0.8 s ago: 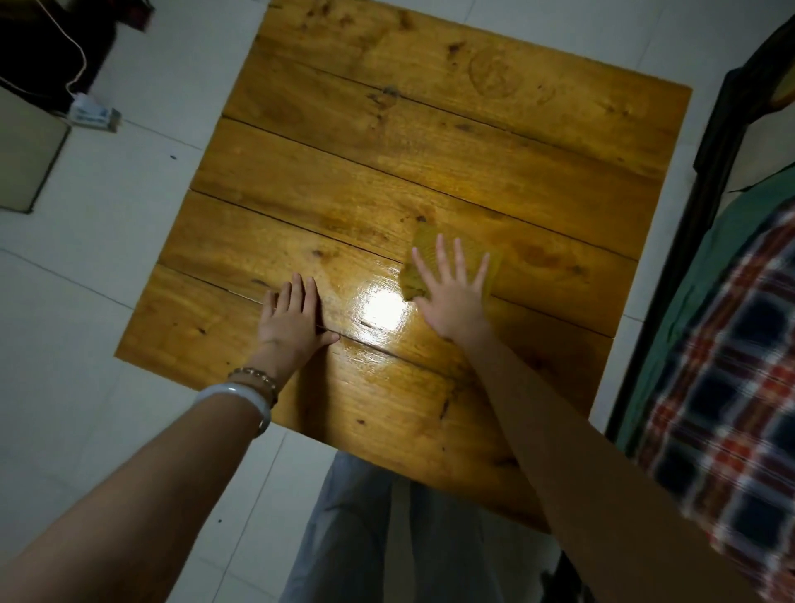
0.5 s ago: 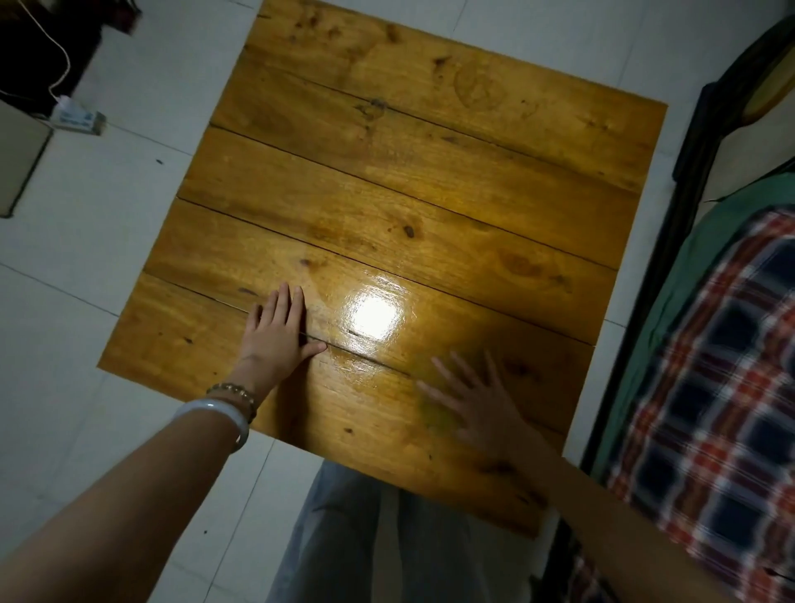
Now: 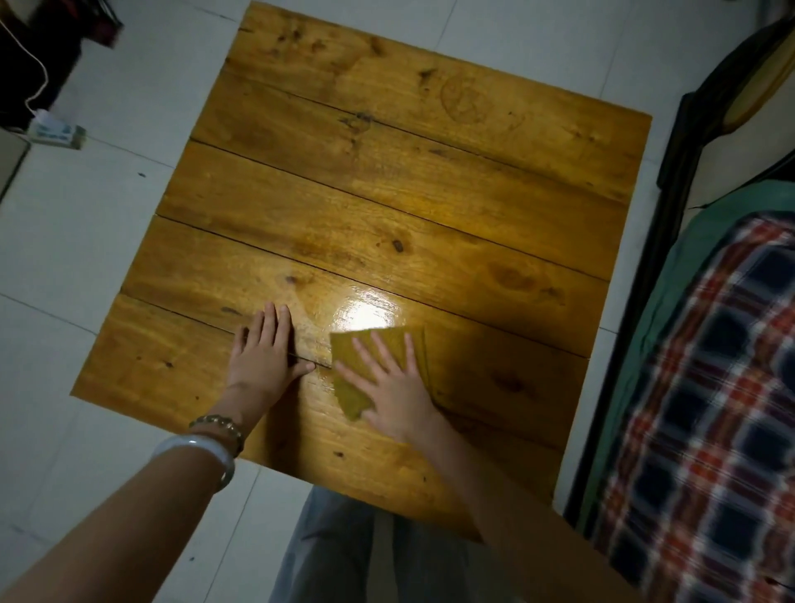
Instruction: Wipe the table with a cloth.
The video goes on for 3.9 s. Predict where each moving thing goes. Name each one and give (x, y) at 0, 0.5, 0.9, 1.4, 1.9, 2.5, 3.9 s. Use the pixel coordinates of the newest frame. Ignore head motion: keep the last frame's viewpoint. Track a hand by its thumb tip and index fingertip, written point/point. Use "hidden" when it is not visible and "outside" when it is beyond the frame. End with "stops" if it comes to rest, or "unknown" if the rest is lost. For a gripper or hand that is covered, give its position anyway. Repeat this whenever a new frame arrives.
yellow-green cloth: (378, 368) (473, 269) (436, 356) (439, 362) (457, 349) (569, 216) (606, 128)
left hand: (316, 357)/(281, 301) (315, 358)/(280, 302) (321, 336)/(294, 296) (429, 314)/(429, 295) (440, 307)/(436, 300) (545, 175)/(549, 166) (599, 149)/(585, 107)
right hand: (354, 413)/(340, 363) (430, 282)/(444, 237) (400, 398)/(404, 336) (489, 345)/(497, 332) (514, 330)/(516, 322) (622, 196)/(626, 190) (600, 144)/(622, 122)

